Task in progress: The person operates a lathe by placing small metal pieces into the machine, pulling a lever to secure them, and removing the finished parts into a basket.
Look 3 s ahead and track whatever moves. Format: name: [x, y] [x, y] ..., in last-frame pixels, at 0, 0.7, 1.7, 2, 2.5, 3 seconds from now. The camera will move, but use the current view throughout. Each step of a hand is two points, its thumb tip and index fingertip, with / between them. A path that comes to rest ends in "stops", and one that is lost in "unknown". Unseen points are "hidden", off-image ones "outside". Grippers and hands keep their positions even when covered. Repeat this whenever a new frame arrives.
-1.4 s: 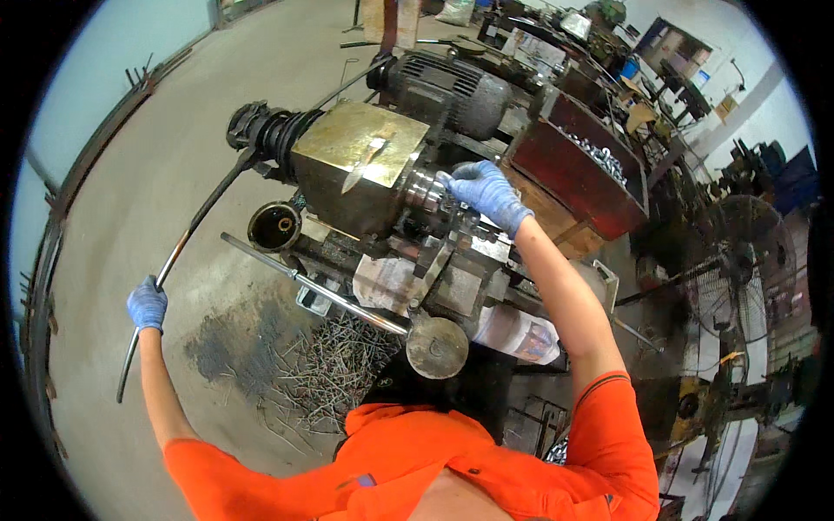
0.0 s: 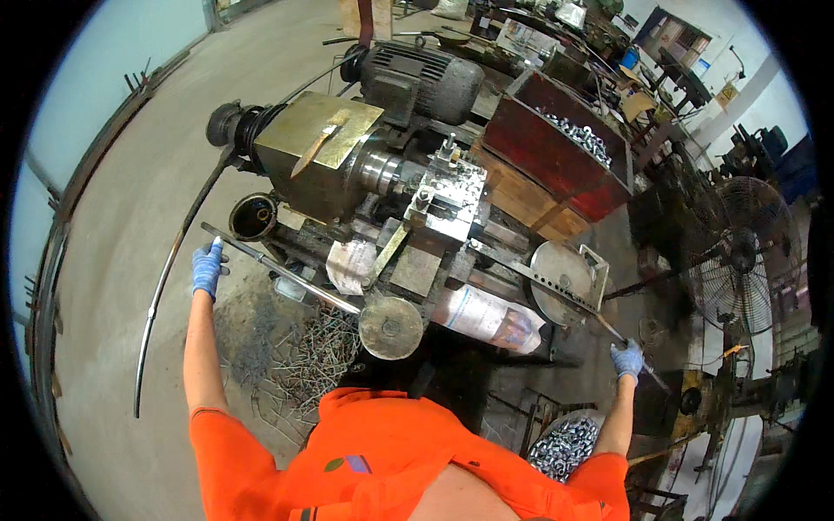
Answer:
steel feed lever on flat disc: [612, 332] [593, 378] [591, 382] stops
right hand: [613, 347]/[627, 341] [600, 452]/[605, 456] [594, 456]/[599, 460] [593, 458]/[601, 461] stops

